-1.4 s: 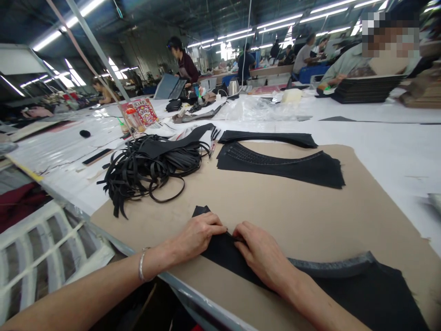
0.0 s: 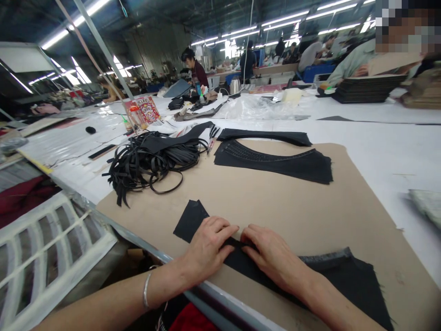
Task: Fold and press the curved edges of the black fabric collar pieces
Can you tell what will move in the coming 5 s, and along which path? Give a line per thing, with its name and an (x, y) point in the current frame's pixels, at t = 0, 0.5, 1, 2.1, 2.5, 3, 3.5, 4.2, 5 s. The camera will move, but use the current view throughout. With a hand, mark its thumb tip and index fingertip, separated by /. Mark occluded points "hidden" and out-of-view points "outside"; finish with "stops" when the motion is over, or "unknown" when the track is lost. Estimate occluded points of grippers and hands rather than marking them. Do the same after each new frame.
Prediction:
black curved collar piece: (252, 265) (259, 268) (266, 270) (279, 280) (279, 283) (284, 284) (282, 282) stops
left hand: (230, 244)/(237, 237) (234, 240)/(248, 245) (243, 250)/(257, 248) (249, 271)/(271, 266) (279, 271)/(290, 269) (285, 281)/(301, 276) (302, 294)/(320, 280) (311, 293)/(336, 282) (325, 293)/(354, 287)
right hand: (247, 248)/(244, 249) (259, 252)/(257, 251) (272, 257)/(268, 262) (298, 272)/(298, 279) (297, 274)/(300, 283) (323, 284)/(322, 292) (343, 290)/(342, 296) (371, 294)/(361, 297) (392, 299)/(374, 298)

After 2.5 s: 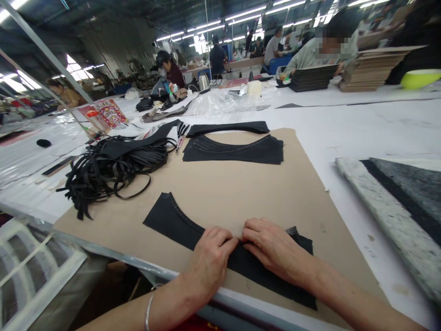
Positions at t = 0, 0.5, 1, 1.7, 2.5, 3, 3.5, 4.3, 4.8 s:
left hand: (231, 245)/(241, 241) (234, 252)/(247, 245) (248, 259)/(264, 244) (258, 257)/(277, 243) (270, 254)/(290, 243) (274, 254)/(293, 241) (277, 252)/(301, 237) (259, 262)/(278, 249) (263, 269)/(274, 251)
right hand: (246, 244)/(248, 250) (265, 247)/(265, 253) (279, 247)/(280, 252) (297, 245)/(294, 249) (311, 245)/(302, 248) (333, 248)/(304, 237) (337, 266)/(314, 251) (342, 267)/(320, 250) (321, 264)/(288, 239)

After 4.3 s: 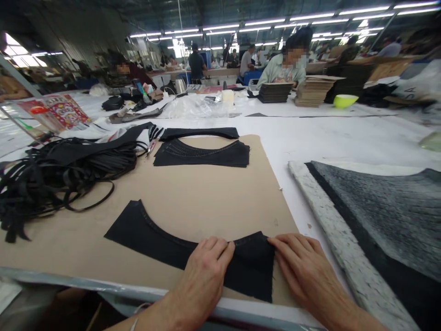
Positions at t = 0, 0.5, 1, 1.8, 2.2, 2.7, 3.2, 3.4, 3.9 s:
black curved collar piece: (188, 256) (191, 256) (204, 262) (199, 260) (202, 194) (204, 160) (200, 162) stops
left hand: (219, 260)/(237, 244) (223, 265)/(233, 248) (189, 259)/(199, 241) (126, 220)/(123, 215) (141, 166)/(138, 161) (169, 162)/(173, 155) unknown
right hand: (282, 253)/(269, 241) (269, 253)/(245, 234) (278, 255)/(250, 233) (256, 245)/(250, 240) (251, 172)/(246, 173) (246, 152)/(241, 149) outside outside/(433, 294) outside

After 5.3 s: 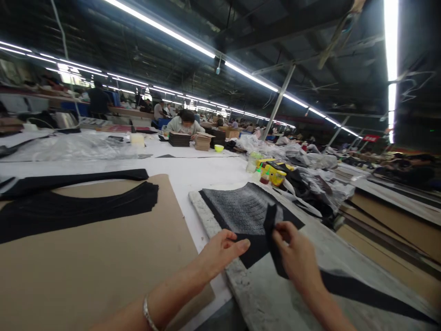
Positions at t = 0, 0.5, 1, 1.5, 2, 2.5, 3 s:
black curved collar piece: (327, 280) outside hidden hidden hidden hidden hidden
left hand: (245, 242)/(239, 239) (6, 314)/(34, 296) outside outside unknown
right hand: (275, 227)/(275, 229) (68, 324)/(59, 310) unknown

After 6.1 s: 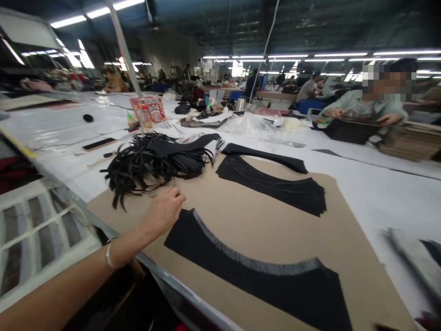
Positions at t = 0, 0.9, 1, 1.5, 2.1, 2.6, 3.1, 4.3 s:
thin black fabric strip: hidden hidden hidden (267, 323) (253, 272) stops
left hand: (183, 203)/(188, 205) (244, 277)/(254, 270) outside/(293, 309) (250, 308)/(250, 317) (235, 260)/(238, 265) (234, 257)/(237, 263) (235, 258)/(237, 262) (236, 257)/(240, 252)

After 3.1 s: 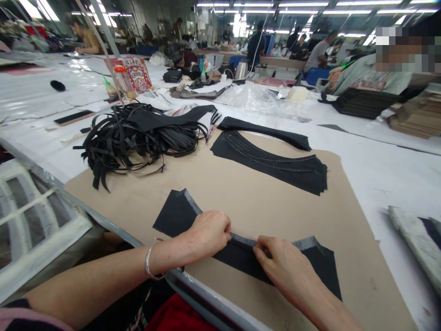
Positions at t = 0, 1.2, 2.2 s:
thin black fabric strip: (241, 245) (243, 245) (221, 232)
left hand: (226, 235)/(228, 239) (227, 234)/(231, 230) (239, 256)/(265, 254)
right hand: (260, 245)/(260, 260) (261, 247)/(264, 252) (296, 252)/(297, 258)

